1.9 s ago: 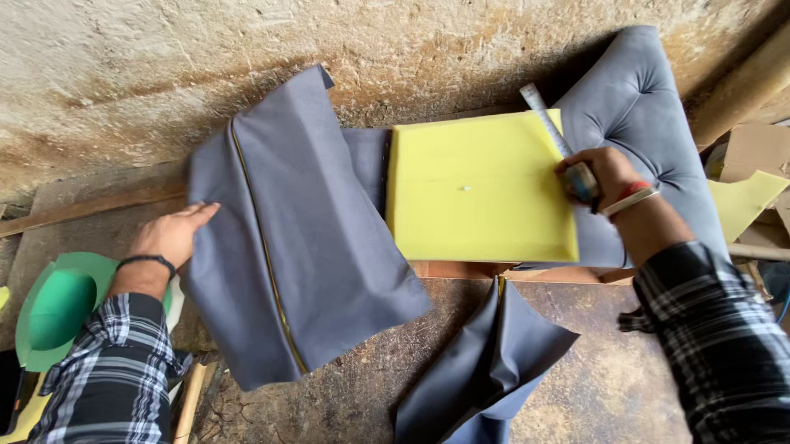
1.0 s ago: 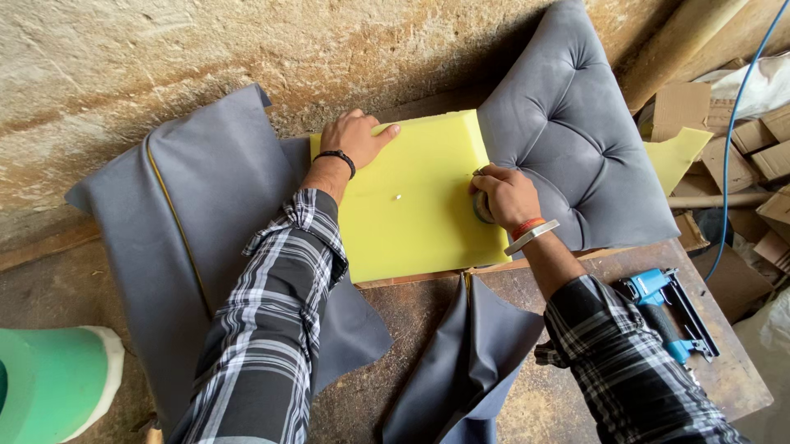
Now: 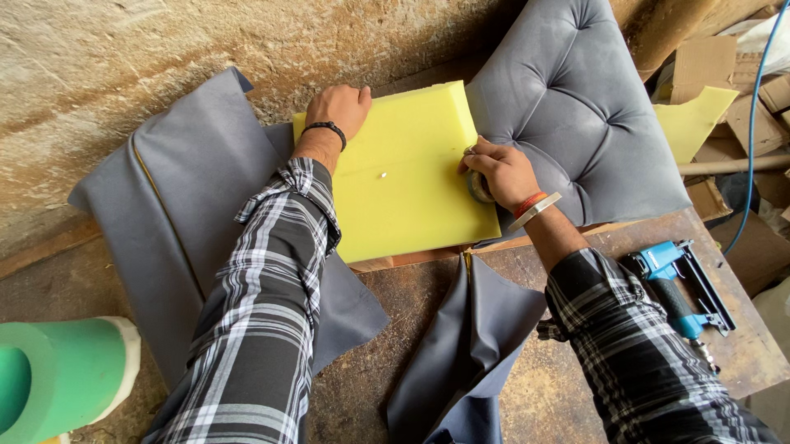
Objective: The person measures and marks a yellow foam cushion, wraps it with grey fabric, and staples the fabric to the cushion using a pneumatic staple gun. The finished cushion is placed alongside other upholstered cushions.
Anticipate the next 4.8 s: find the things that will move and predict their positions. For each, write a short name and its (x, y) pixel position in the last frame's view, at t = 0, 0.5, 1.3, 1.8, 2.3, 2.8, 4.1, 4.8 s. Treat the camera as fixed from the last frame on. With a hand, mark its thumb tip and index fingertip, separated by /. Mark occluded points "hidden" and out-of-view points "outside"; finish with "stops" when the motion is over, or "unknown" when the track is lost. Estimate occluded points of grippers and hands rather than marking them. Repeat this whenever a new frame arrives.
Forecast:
yellow foam cushion: (397, 173) (446, 163) (366, 426) outside (328, 441) stops
small grey fabric cover with gold strip: (467, 348) (467, 348) (467, 348) outside outside outside outside outside
tape measure: (479, 186) (576, 209) (486, 366) outside outside (454, 415) (462, 354) (462, 354)
left hand: (371, 86)/(358, 109) (466, 79)/(420, 61) (344, 367)/(295, 356) (339, 389)/(317, 373) outside outside outside outside/(350, 436)
right hand: (474, 156)/(465, 168) (576, 173)/(557, 175) (485, 345)/(469, 341) (673, 437)/outside outside (446, 382)/(433, 384) (428, 428)/(439, 426) outside/(359, 426)

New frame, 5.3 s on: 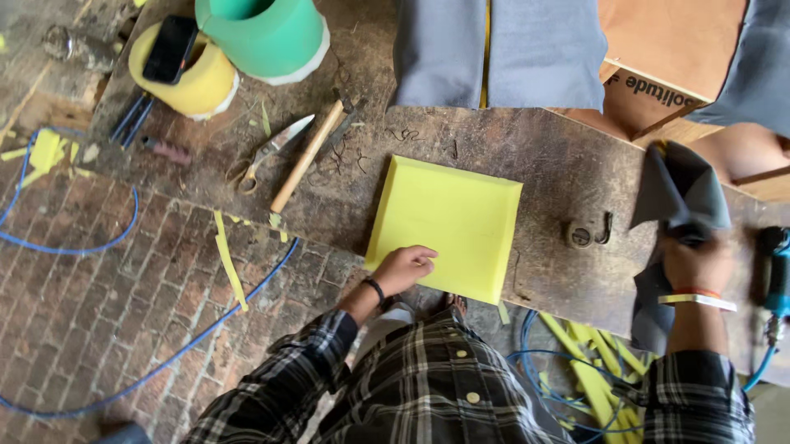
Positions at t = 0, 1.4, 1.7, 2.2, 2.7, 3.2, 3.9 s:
small grey fabric cover with gold strip: (676, 222) hidden hidden hidden hidden hidden (662, 267)
left hand: (432, 267)/(434, 256) (280, 212)/(288, 208) (268, 164)/(274, 167) (156, 155)/(157, 150) (116, 160)/(124, 158) (172, 177)/(182, 175) (271, 229)/(280, 226)
right hand: (660, 233)/(679, 228) (323, 181)/(325, 184) (293, 194)/(291, 195) (248, 164)/(249, 165) (157, 156)/(161, 154) (218, 198)/(220, 199) (348, 279)/(346, 279)

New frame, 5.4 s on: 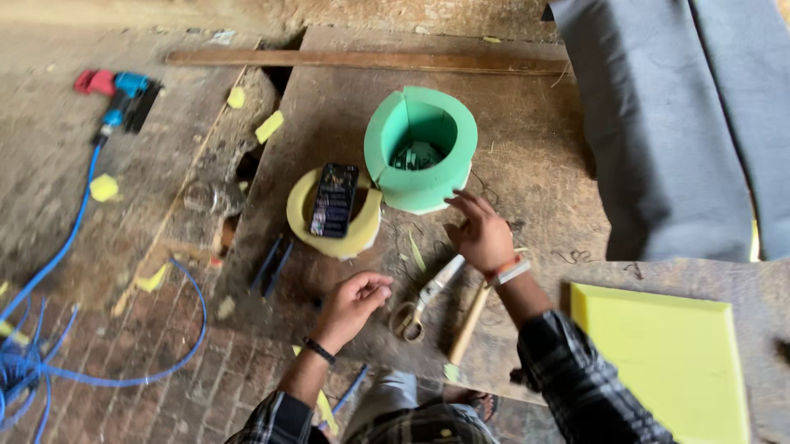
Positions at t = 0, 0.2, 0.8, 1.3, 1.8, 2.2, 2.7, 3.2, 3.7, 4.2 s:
blue pen: hidden hidden hidden hidden hidden hidden (505, 318) outside outside outside
left hand: (386, 293)/(389, 283) (394, 225)/(398, 222) (448, 155)/(446, 161) (443, 153)/(440, 158) (453, 179)/(452, 179) (429, 183)/(428, 176) (512, 290)/(511, 296) (483, 322)/(480, 307) (534, 345)/(531, 331) (579, 402)/(573, 390)
right hand: (450, 229)/(449, 200) (435, 217)/(432, 176) (429, 230)/(432, 192) (430, 232)/(430, 193) (427, 232)/(428, 195) (425, 235)/(426, 196) (486, 327)/(522, 293) outside/(659, 436) (676, 440)/(681, 436) outside

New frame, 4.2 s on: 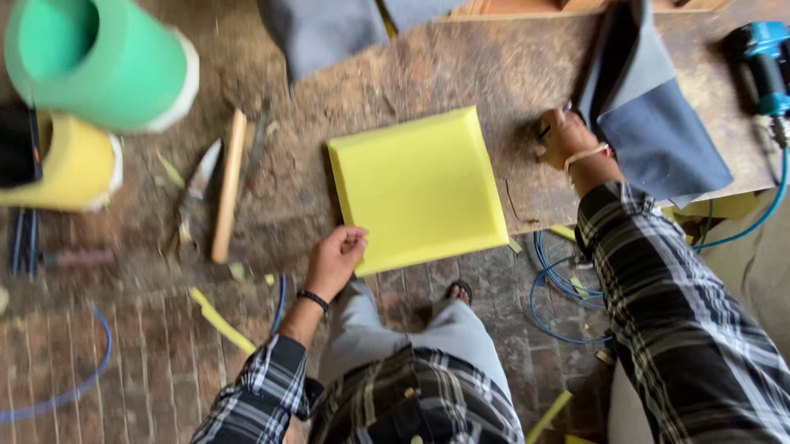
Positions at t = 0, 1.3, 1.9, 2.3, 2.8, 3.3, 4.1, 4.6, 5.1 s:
tape measure: (546, 131) (348, 273) (332, 269) (328, 264) (337, 283) (331, 262) stops
blue pen: (558, 118) (525, 238) (512, 237) (513, 239) (528, 222) (517, 233) (516, 243) (516, 243) (525, 246)
left hand: (364, 244)/(363, 237) (359, 264)/(353, 259) (343, 260)/(338, 250) (341, 249)/(341, 246) (349, 271)/(349, 268) (343, 253)/(342, 252) stops
right hand: (533, 156)/(536, 101) (505, 230)/(519, 223) (489, 232)/(502, 223) (489, 230)/(501, 225) (497, 215)/(513, 200) (493, 228)/(505, 217) (489, 234)/(502, 228) (491, 232)/(504, 226) (507, 227)/(513, 222)

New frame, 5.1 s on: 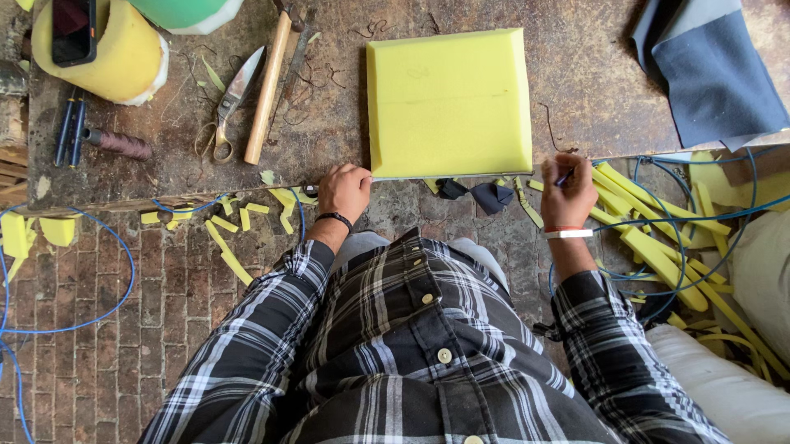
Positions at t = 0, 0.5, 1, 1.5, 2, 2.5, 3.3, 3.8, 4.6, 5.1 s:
tape measure: (360, 183) (360, 180) (360, 181) (360, 180) (359, 181) (362, 182) (364, 182) (365, 184) (357, 192) (385, 72)
blue pen: (563, 178) (479, 171) (472, 171) (471, 172) (551, 189) (555, 185) (563, 165) (560, 162) (563, 179) hidden
left hand: (369, 175)/(369, 175) (369, 174)/(369, 174) (368, 176)/(367, 177) (368, 176)/(368, 177) (370, 177)/(369, 175) (373, 178)/(371, 176) (372, 179)/(368, 175) (374, 178)/(370, 177) (367, 185)/(368, 186) (393, 64)/(394, 68)
right hand: (546, 156)/(553, 152) (459, 169)/(457, 164) (457, 171)/(461, 168) (455, 173)/(458, 172) (536, 176)/(550, 166) (533, 170)/(547, 166) (536, 168)/(547, 161) (533, 166)/(539, 161) (538, 171)/(541, 174) (536, 29)/(537, 43)

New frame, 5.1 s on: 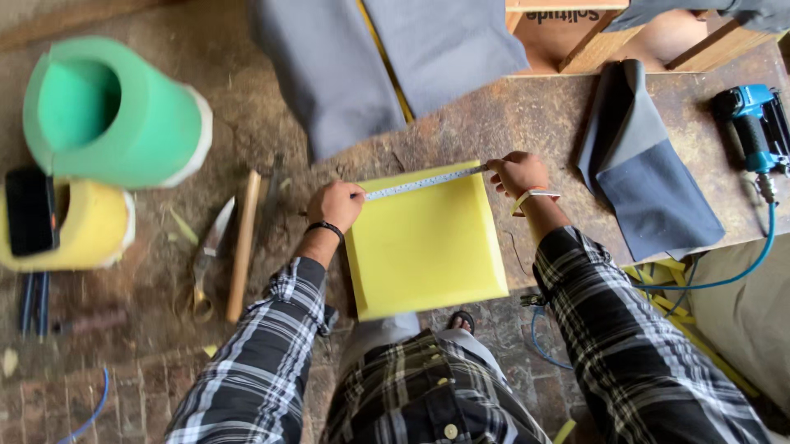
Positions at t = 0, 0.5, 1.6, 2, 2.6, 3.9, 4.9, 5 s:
tape measure: (354, 197) (358, 199) (358, 196) (358, 194) (360, 190) (313, 251) (307, 251) (302, 252)
blue pen: hidden hidden (427, 174) (427, 180) (454, 186) (415, 318) (415, 318) (405, 321)
thin steel ruler blade: (269, 210) (269, 210) (269, 210) (269, 210) (269, 210) (285, 196) (380, 248) (363, 248)
left hand: (361, 194)/(363, 195) (367, 186)/(358, 176) (362, 187)/(363, 189) (362, 186)/(365, 188) (367, 184)/(369, 183) (281, 225)/(276, 224) (308, 258)/(311, 233) (363, 280)/(357, 240)
right hand: (489, 160)/(491, 168) (477, 166)/(488, 174) (415, 175)/(412, 177) (415, 176)/(413, 182) (443, 184)/(433, 184) (412, 313)/(401, 313) (401, 314)/(399, 312) (390, 315)/(385, 319)

